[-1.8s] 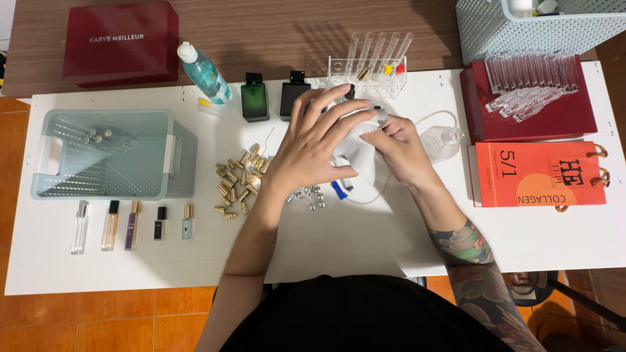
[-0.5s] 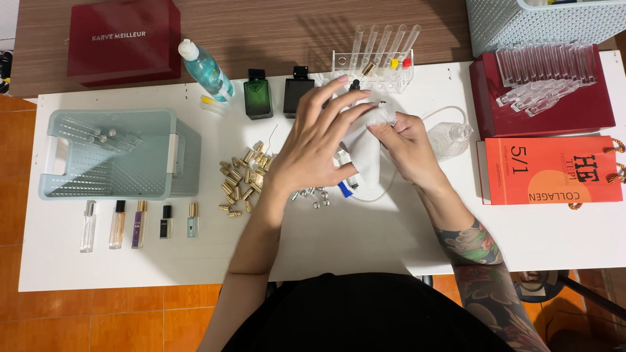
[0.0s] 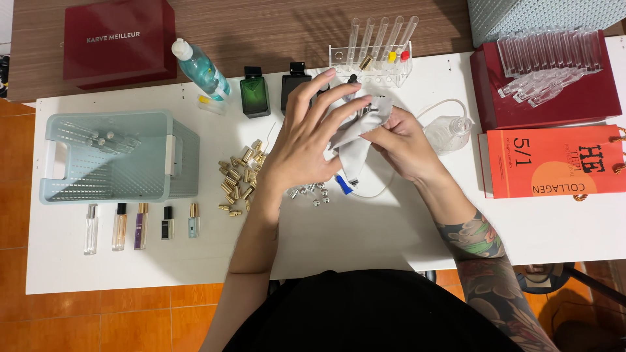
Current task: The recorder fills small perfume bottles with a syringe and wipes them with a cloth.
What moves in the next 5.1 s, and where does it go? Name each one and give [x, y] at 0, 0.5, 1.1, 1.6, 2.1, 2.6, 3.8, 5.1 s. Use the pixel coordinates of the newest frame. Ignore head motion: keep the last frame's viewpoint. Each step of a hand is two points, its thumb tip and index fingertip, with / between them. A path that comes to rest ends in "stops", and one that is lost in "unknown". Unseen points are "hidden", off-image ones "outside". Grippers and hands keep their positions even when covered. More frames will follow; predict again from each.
white cloth: [358, 137] [359, 135] [355, 141] [358, 150] [360, 139] [360, 147] [346, 135] [348, 140]
small clear glass perfume bottle: [364, 113] [358, 110] [350, 112] [352, 113] [354, 114] hidden [338, 110] [337, 113]
left hand: [349, 150]/[365, 95] [352, 151]/[359, 95] [357, 152]/[350, 93] [354, 152]/[368, 105] [351, 158]/[358, 99] [351, 161]/[365, 109] [333, 143]/[337, 91] [343, 138]/[331, 89]
right hand: [364, 129]/[359, 121] [370, 121]/[360, 115] [367, 128]/[360, 123] [365, 132]/[359, 128] [373, 126]/[362, 118] [362, 127]/[359, 128] [352, 140]/[349, 136] [353, 146]/[348, 141]

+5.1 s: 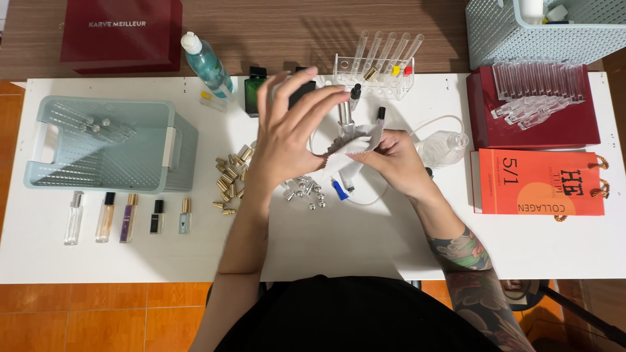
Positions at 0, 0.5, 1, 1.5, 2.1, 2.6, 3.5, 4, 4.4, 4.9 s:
small clear glass perfume bottle: [345, 119] [359, 125] [355, 121] [345, 115] [344, 119] [347, 119] [353, 121] [360, 124] [348, 125] [351, 128]
left hand: [350, 144]/[345, 95] [352, 145]/[357, 101] [350, 157]/[356, 106] [329, 145]/[345, 101] [340, 141]/[342, 95] [340, 142]/[346, 98] [348, 150]/[356, 102] [334, 132]/[356, 99] [355, 148]/[347, 98] [352, 144]/[353, 102]

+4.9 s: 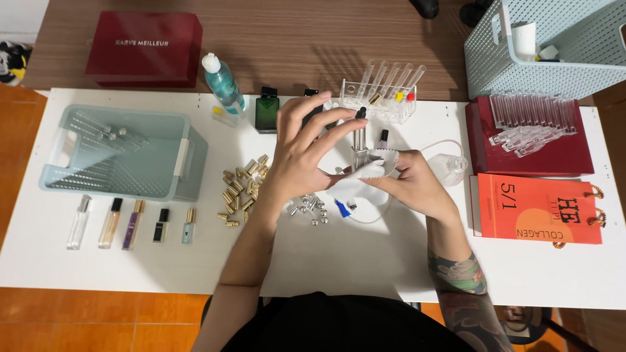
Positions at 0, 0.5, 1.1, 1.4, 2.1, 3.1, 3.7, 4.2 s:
white cloth: [362, 176] [359, 170] [355, 178] [355, 174] [353, 172] [351, 173] [350, 164] [348, 172]
left hand: [360, 164]/[365, 125] [368, 175]/[366, 125] [362, 170]/[367, 128] [365, 176]/[374, 133] [367, 174]/[365, 126] [360, 171]/[360, 130] [362, 163]/[355, 112] [364, 172]/[361, 125]
right hand: [368, 178]/[364, 167] [363, 177]/[360, 165] [363, 179]/[358, 167] [362, 176]/[357, 164] [359, 171]/[354, 163] stops

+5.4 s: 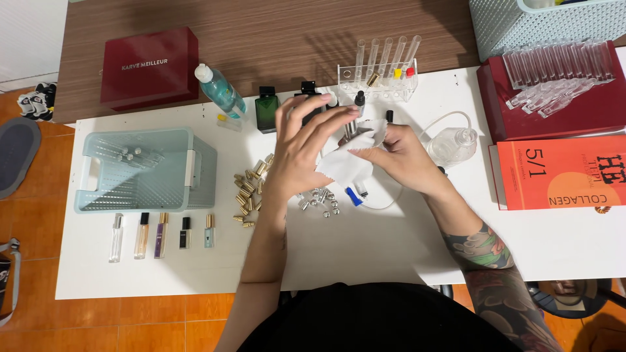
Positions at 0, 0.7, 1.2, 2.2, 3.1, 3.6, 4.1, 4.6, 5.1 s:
white cloth: [347, 158] [346, 160] [348, 164] [357, 163] [346, 158] [350, 165] [345, 168] [360, 175] [360, 166]
small clear glass perfume bottle: [350, 132] [349, 134] [341, 136] [335, 136] [347, 134] [345, 133] [343, 134] [357, 148] [356, 140]
left hand: [348, 160]/[351, 114] [350, 156]/[348, 116] [352, 155]/[340, 112] [352, 151]/[324, 108] [352, 161]/[337, 119] [349, 151]/[338, 116] [352, 159]/[336, 118] [354, 174]/[358, 128] [343, 155]/[358, 126]
right hand: [358, 156]/[352, 147] [354, 157]/[351, 147] [353, 162]/[348, 150] [359, 168]/[347, 159] [353, 157]/[351, 146] [358, 161]/[352, 151] [353, 161]/[349, 149] [364, 159]/[357, 143] [364, 147]/[364, 147]

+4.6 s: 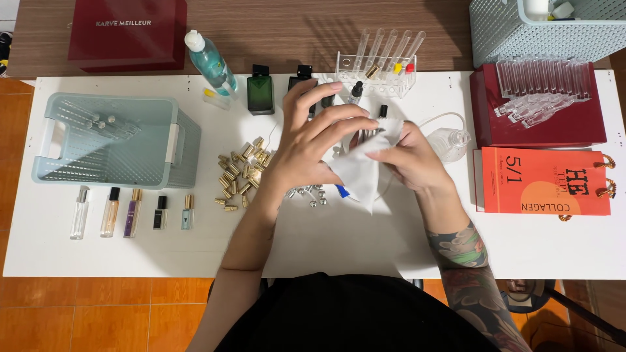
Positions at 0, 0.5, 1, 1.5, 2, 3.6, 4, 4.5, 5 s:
white cloth: [362, 166] [362, 157] [369, 153] [364, 138] [418, 154] [374, 176] [423, 185] [480, 172] [480, 172]
small clear glass perfume bottle: [364, 138] [364, 130] [364, 121] [362, 106] [405, 157] hidden hidden hidden hidden
clear tube with blue connector: [342, 191] [342, 191] [342, 191] [342, 191] [342, 191] [342, 191] [342, 191] [342, 191] [339, 171]
left hand: [359, 164]/[370, 117] [347, 144]/[370, 115] [366, 152]/[362, 106] [348, 125]/[347, 96] [400, 172]/[400, 150] unknown
right hand: [368, 150]/[362, 134] [368, 138]/[368, 138] [371, 140]/[362, 134] [379, 132]/[371, 127] [429, 134]/[421, 127] [390, 164]/[382, 159] [436, 184]/[434, 178] [411, 167]/[403, 157] [348, 151]/[343, 137]

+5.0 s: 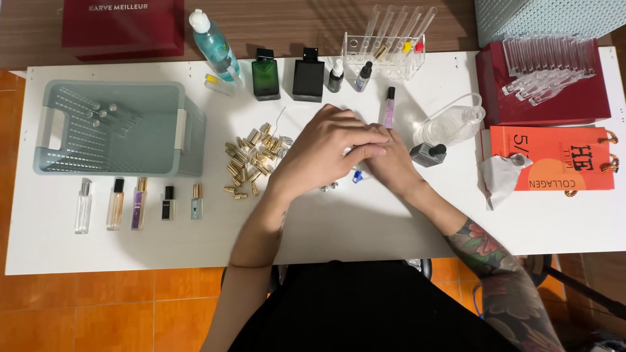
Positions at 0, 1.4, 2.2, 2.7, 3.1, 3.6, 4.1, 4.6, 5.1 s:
plastic syringe: hidden [412, 131] [406, 128] [408, 126] [474, 97] [500, 87] [524, 81] [507, 110] [438, 117]
clear tube with blue connector: [358, 177] [333, 153] hidden hidden [332, 110] [350, 108] [362, 94] [367, 96] [341, 107]
left hand: [380, 153]/[384, 142] [366, 122]/[371, 112] [350, 106]/[367, 103] [351, 113]/[372, 106] [369, 98]/[376, 82] [365, 90]/[370, 106] [374, 112]/[385, 87] [428, 170]/[373, 90] [430, 112]/[459, 110]
right hand: [362, 156]/[358, 142] [402, 137]/[408, 114] [396, 133]/[402, 116] [400, 133]/[406, 116] [464, 99]/[470, 90] [498, 83]/[499, 77] [527, 78]/[525, 68] [509, 111]/[509, 102] [462, 143]/[474, 119]

